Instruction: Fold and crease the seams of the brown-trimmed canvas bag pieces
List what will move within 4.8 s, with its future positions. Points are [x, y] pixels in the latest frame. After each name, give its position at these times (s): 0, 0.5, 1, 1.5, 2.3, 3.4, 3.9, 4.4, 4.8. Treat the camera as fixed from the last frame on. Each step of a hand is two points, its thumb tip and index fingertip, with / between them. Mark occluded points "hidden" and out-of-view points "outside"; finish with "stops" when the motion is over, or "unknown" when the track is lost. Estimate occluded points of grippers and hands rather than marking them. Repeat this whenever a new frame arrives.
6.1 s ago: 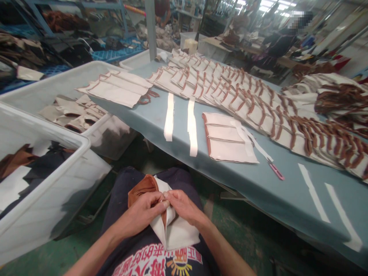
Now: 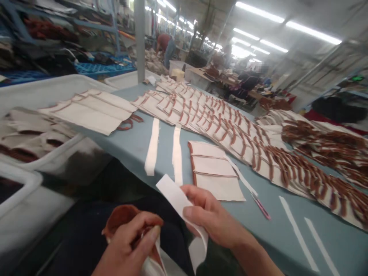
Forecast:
brown-trimmed canvas bag piece: [137, 242] outside outside outside outside outside outside outside outside
wide white strip: [183, 207] outside outside outside [142, 269] outside outside outside outside
left hand: [158, 228]/[161, 229] [125, 275]/outside outside outside outside [114, 275]/outside [112, 274]/outside outside outside
right hand: [179, 210]/[177, 210] outside outside outside [140, 263]/[140, 275] outside [124, 271]/outside [122, 274]/outside outside

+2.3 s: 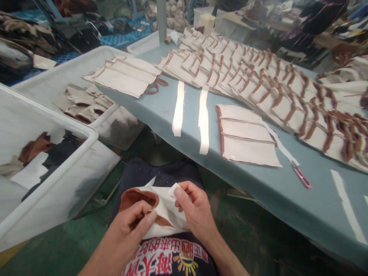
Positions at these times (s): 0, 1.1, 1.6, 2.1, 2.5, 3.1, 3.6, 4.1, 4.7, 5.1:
brown-trimmed canvas bag piece: [158, 209] [148, 199] [145, 197] [148, 190] [159, 202] [151, 212] [149, 215] [149, 217] [153, 217] [158, 221]
wide white strip: [175, 192] [170, 197] [171, 194] [173, 192] [176, 215] [168, 222] [158, 251] [157, 243] [165, 245] [171, 245]
left hand: [160, 209]/[154, 227] [157, 184]/[150, 206] [156, 184]/[151, 203] [160, 191]/[161, 203] [160, 199]/[162, 216] [155, 202]/[158, 216] [143, 211]/[151, 226] [143, 216]/[161, 211] [138, 211]/[153, 214] [159, 218]/[154, 231]
right hand: [174, 186]/[174, 196] [164, 190]/[162, 200] [164, 185]/[161, 193] [162, 187]/[165, 192] [156, 204]/[170, 199] [169, 185]/[175, 190] [143, 218]/[166, 213] [140, 236]/[166, 219] [158, 215]/[169, 227] [165, 219]/[175, 225]

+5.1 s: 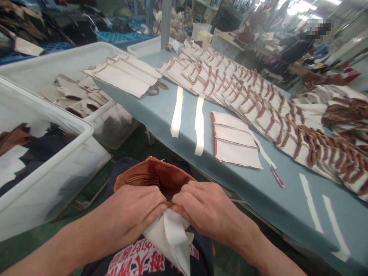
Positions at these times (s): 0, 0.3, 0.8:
brown-trimmed canvas bag piece: [162, 209] [163, 210] [170, 211]
wide white strip: [175, 228] [175, 230] [205, 227]
left hand: [165, 204]/[157, 220] [165, 212]/[157, 223] [148, 184]/[147, 210]
right hand: [171, 205]/[176, 214] [174, 212]/[173, 216] [190, 191]/[206, 211]

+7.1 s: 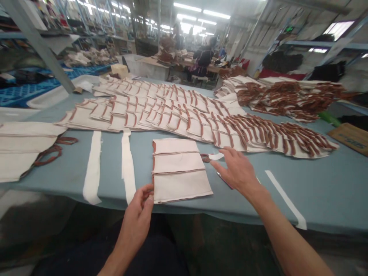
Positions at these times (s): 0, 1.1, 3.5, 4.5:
brown-trimmed canvas bag piece: [179, 169] [179, 170] outside outside
left hand: [152, 193]/[153, 187] [147, 193]/[153, 189] outside outside
right hand: [213, 162]/[218, 152] [170, 201]/[171, 191] unknown

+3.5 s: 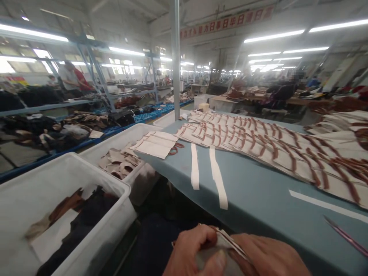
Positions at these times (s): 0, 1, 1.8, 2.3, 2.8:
brown-trimmed canvas bag piece: [221, 253] [199, 266] [196, 257] [194, 253] [199, 253]
left hand: [218, 257]/[214, 256] [195, 263]/outside [203, 262]/outside [201, 256]/outside [199, 247]/[202, 269]
right hand: [225, 249]/[226, 261] outside/[208, 275] [211, 271]/[215, 275] [205, 266]/[212, 271] [204, 256]/[204, 265]

